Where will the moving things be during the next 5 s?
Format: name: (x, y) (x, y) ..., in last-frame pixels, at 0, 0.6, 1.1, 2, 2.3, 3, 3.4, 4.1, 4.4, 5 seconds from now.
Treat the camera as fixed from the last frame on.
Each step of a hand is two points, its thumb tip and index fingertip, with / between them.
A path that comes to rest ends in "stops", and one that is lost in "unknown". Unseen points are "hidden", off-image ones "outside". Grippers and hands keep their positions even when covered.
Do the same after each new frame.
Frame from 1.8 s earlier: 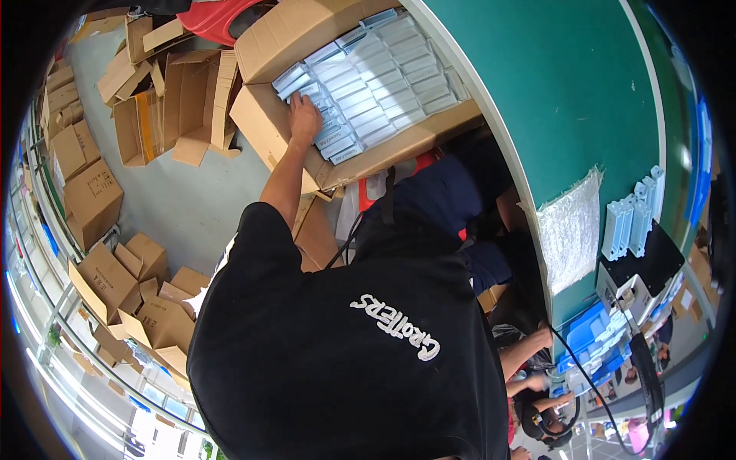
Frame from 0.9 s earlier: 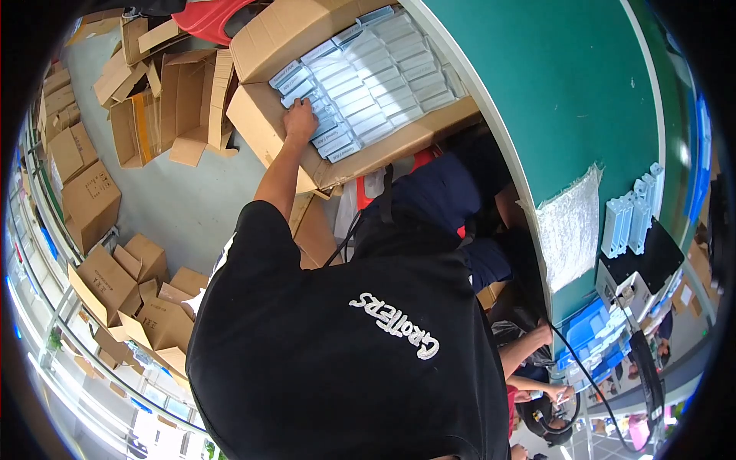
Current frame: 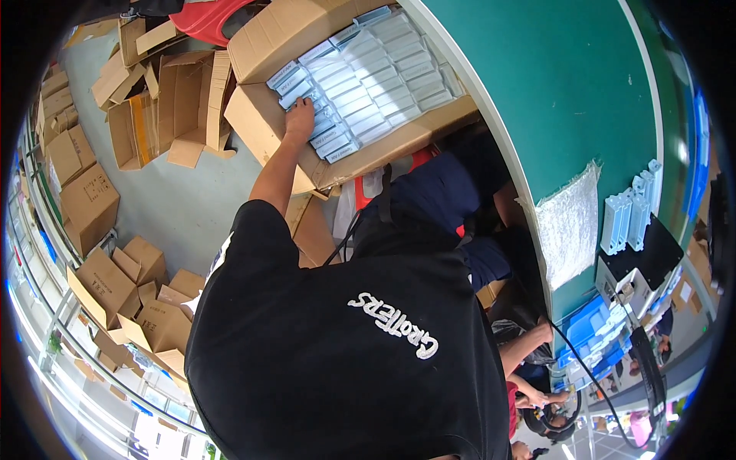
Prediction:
bunch of light blue plastic handle shells: (312, 108) (311, 108) (312, 110) (315, 108) (265, 73) (653, 201) (665, 191) (633, 160) stops
left hand: (306, 115)/(306, 104) (302, 108)/(297, 93) (310, 119)/(300, 100) (319, 119)/(296, 91) (277, 84)/(260, 42) (645, 197)/(667, 188) (657, 187)/(676, 178) (644, 105)/(677, 92) (330, 100)/(329, 103) (331, 144)/(330, 135)
right hand: (540, 316)/(543, 322) (540, 316)/(544, 323) (540, 317)/(544, 323) (537, 315)/(542, 317) (546, 310)/(545, 308) (549, 320)/(561, 307) (548, 320)/(559, 307) (550, 312)/(548, 306) (541, 312)/(544, 317) (544, 316)/(548, 322)

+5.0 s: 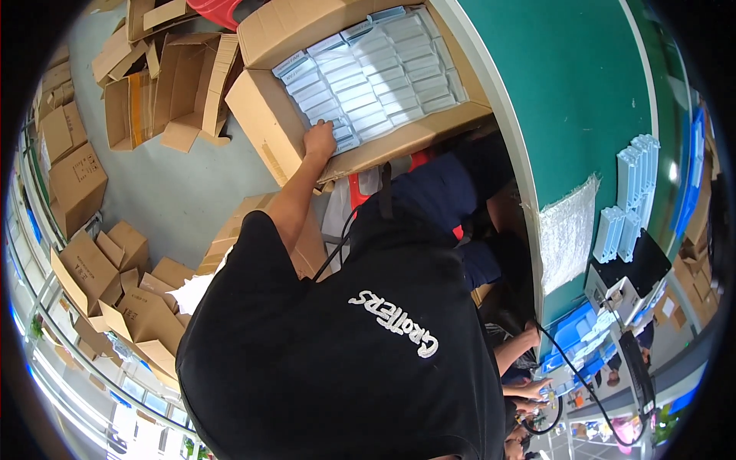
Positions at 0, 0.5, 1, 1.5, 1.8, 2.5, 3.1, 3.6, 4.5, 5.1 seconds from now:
bunch of light blue plastic handle shells: (338, 137) (339, 135) (336, 133) (336, 134) (336, 131) (304, 74) (304, 75) (299, 70) (307, 84) (308, 85)
left hand: (330, 138)/(329, 129) (330, 136)/(331, 129) (341, 151)/(347, 140) (336, 144)/(334, 132) (333, 140)/(331, 128) (310, 94)/(304, 73) (325, 82)/(304, 68) (318, 71)/(297, 57) (308, 97)/(310, 71) (313, 99)/(307, 75)

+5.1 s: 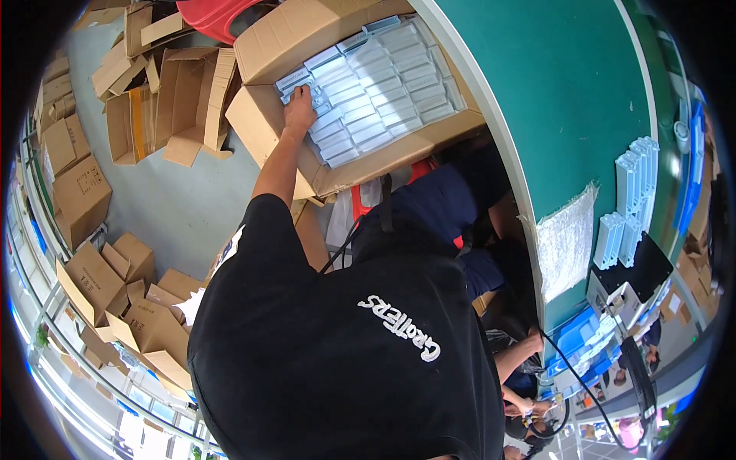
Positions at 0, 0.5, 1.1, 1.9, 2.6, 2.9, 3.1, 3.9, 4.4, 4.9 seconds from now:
bunch of light blue plastic handle shells: (307, 98) (323, 116) (304, 102) (446, 240) (473, 275) (538, 255) (606, 193) (604, 208) (593, 205) (597, 219)
thin white foam sheet: (379, 90) (379, 90) (382, 99) (532, 238) (559, 295) (524, 309) (492, 354) (472, 320) (467, 306) (475, 309)
left hand: (312, 112)/(306, 88) (328, 128)/(310, 108) (300, 102)/(299, 91) (460, 241)/(477, 195) (489, 282)/(497, 256) (555, 272)/(574, 224) (592, 196)/(621, 181) (589, 200)/(647, 201) (568, 202)/(599, 192) (487, 252)/(489, 254)
right hand: (531, 330)/(535, 334) (530, 329)/(535, 333) (539, 332)/(541, 327) (480, 279)/(514, 248) (554, 327)/(555, 317) (544, 365)/(545, 354) (519, 382)/(516, 371) (461, 313)/(471, 309) (460, 303)/(471, 291) (465, 295)/(472, 290)

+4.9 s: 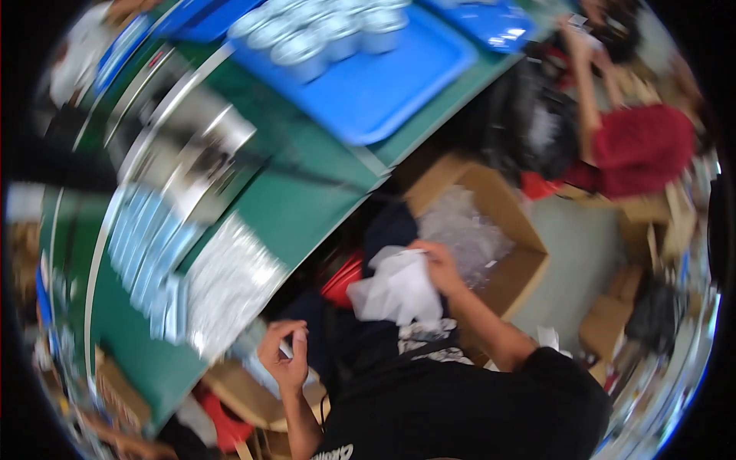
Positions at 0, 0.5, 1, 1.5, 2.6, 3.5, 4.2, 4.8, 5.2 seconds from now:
thin white foam sheet: (398, 285) (383, 304) (602, 314) (462, 395) hidden hidden hidden hidden hidden
bunch of light blue plastic handle shells: hidden hidden hidden hidden hidden (320, 352) (258, 343) (234, 337) (265, 332)
left hand: (292, 330)/(293, 326) (190, 272)/(198, 254) (179, 262)/(189, 245) (168, 248)/(181, 231) (243, 289)/(249, 257) (327, 348)/(314, 354) (267, 340)/(263, 339) (241, 336)/(239, 333) (274, 334)/(268, 332)
right hand: (413, 263)/(403, 256) (404, 288)/(392, 271) (593, 327)/(601, 314) (473, 399)/(472, 387) (505, 349)/(504, 347) (370, 190)/(354, 175) (368, 182)/(345, 163) (373, 184)/(349, 160) (374, 181)/(349, 155)

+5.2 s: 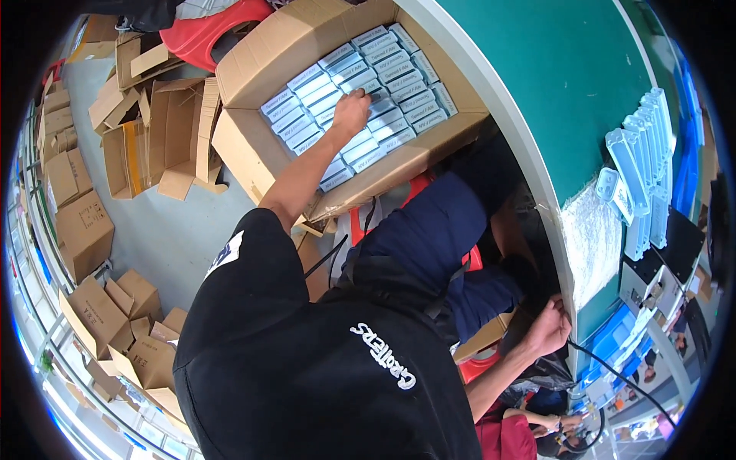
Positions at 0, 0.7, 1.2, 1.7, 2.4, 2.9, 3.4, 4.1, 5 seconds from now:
bunch of light blue plastic handle shells: (367, 98) (367, 79) (359, 74) (344, 119) (344, 121) (342, 119) (322, 109) hidden (671, 158)
left hand: (365, 110)/(367, 102) (367, 87)/(367, 78) (355, 79)/(355, 69) (346, 132)/(345, 121) (349, 138)/(346, 110) (346, 136)/(342, 112) (326, 116)/(318, 105) unknown
right hand: (564, 319)/(579, 299) (566, 318)/(578, 301) (565, 317)/(578, 300) (566, 316)/(579, 297) (565, 316)/(577, 298) (564, 317)/(578, 298) (562, 314)/(575, 296) (553, 308)/(569, 298) (549, 300)/(565, 294)

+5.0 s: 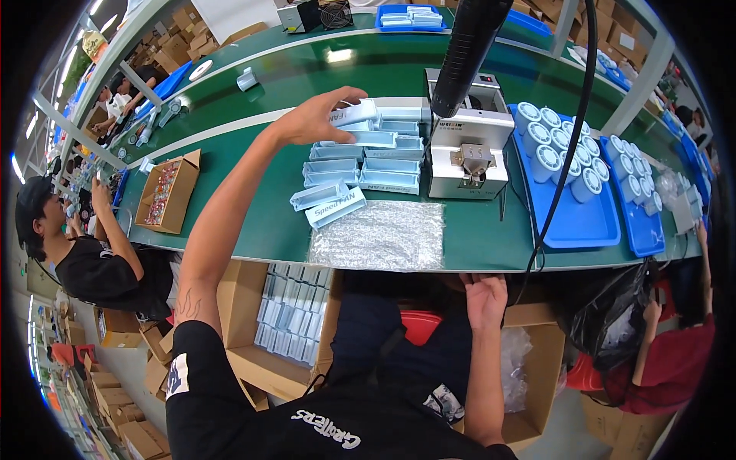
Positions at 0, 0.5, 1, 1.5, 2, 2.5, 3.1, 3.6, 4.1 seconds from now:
bunch of light blue plastic handle shells: hidden hidden (290, 318) (297, 319) (304, 321) (307, 322) (307, 321) (310, 324) (317, 327)
left hand: (353, 141)/(363, 96) (195, 225)/(207, 218) (316, 327)/(296, 315) (316, 325)/(300, 311) (311, 328)/(312, 322) (322, 329)/(312, 320) (322, 329)/(310, 319) (322, 331)/(314, 325) (329, 329)/(316, 322)
right hand: (483, 279)/(491, 259) (497, 277)/(496, 256) (510, 271)/(505, 250) stops

